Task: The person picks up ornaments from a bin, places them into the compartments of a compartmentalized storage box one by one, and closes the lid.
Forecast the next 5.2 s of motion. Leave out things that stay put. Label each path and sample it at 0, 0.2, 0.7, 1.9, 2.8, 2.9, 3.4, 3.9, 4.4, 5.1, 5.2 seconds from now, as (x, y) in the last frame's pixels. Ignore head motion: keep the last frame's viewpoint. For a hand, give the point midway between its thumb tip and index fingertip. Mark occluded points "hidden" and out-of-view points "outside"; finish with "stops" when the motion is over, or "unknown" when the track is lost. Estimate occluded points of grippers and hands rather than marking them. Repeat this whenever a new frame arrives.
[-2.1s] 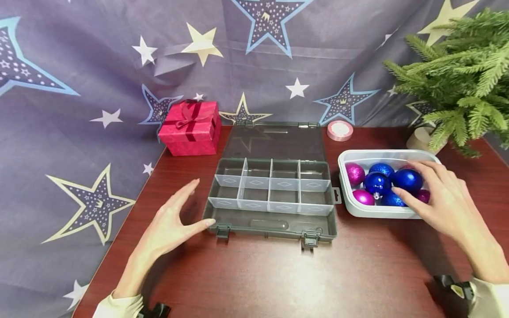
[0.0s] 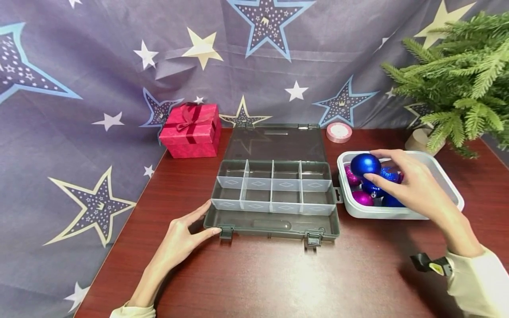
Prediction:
matte blue ball ornament: (365, 166) (353, 165) (332, 164) (312, 175) stops
right hand: (364, 167) (353, 165) (328, 163) (326, 164) (380, 170) (383, 170) (376, 180) (371, 183) (370, 181) (369, 177) (368, 176)

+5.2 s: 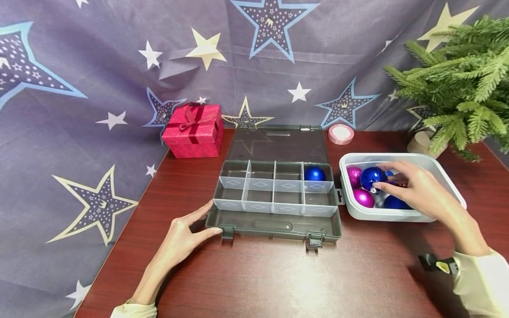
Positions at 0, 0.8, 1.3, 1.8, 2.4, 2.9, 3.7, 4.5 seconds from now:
shiny blue ball ornament: (373, 179) (355, 167) (332, 165) (308, 165) (298, 165) (287, 175) stops
right hand: (371, 177) (353, 165) (329, 162) (305, 163) (294, 163) (294, 163) (326, 163) (372, 171)

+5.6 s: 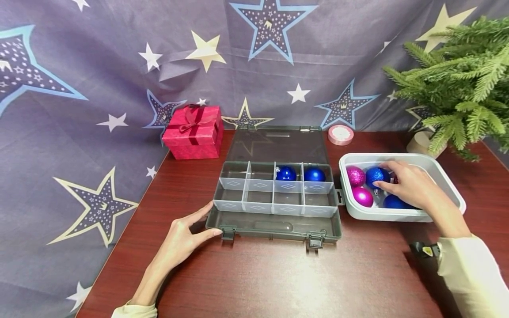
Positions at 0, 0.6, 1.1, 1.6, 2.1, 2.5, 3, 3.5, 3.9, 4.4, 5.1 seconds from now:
glittery blue ball ornament: (378, 178) (380, 176) (375, 170) (360, 165) (335, 162) (313, 162) (288, 163) (270, 162) (262, 170) (264, 175) (264, 175)
right hand: (371, 175) (373, 173) (371, 167) (357, 162) (331, 158) (309, 159) (285, 160) (266, 159) (261, 159) (270, 160) (317, 160)

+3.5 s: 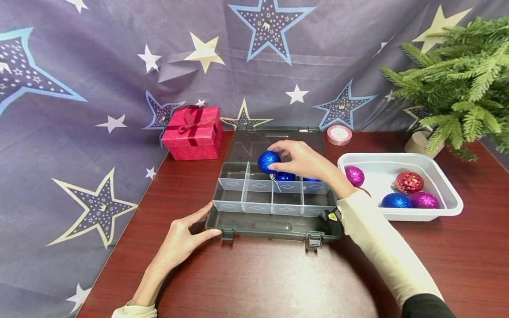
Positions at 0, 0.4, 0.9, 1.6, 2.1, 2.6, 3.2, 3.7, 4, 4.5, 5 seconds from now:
glittery blue ball ornament: (269, 163) (260, 171) (262, 176) stops
glittery pink ball ornament: (354, 177) (354, 177) (354, 177) (354, 177) (354, 177) (354, 177) (354, 176) (356, 176) (359, 173) (354, 166) (332, 163)
right hand: (264, 160) (260, 160) (269, 161) (315, 160) (352, 165) (351, 173) (347, 174) (349, 173) (355, 171) (352, 163) (328, 161)

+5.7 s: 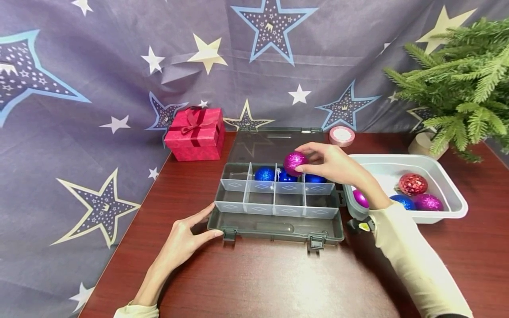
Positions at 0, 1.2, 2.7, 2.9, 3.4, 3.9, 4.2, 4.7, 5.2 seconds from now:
glittery pink ball ornament: (296, 163) (246, 164) (237, 175) stops
red sequined ball ornament: (413, 185) (413, 185) (413, 185) (413, 185) (413, 185) (413, 185) (413, 185) (405, 184) (401, 182)
right hand: (291, 161) (240, 162) (273, 164) (286, 163) (332, 166) (382, 170) (399, 171) (407, 174) (402, 178)

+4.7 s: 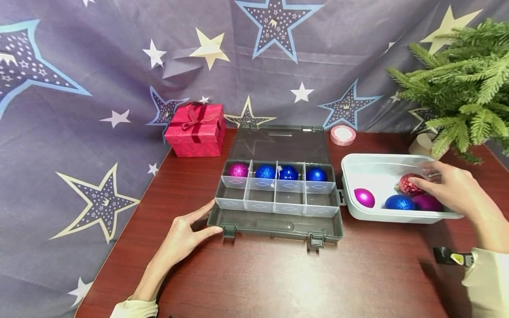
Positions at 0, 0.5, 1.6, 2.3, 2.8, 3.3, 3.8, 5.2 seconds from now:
red sequined ball ornament: (411, 185) (407, 182) (389, 176) (369, 171) (348, 173) (335, 179) (329, 183) (319, 198)
right hand: (408, 175) (403, 178) (383, 175) (364, 171) (344, 171) (329, 178) (323, 182) (354, 181)

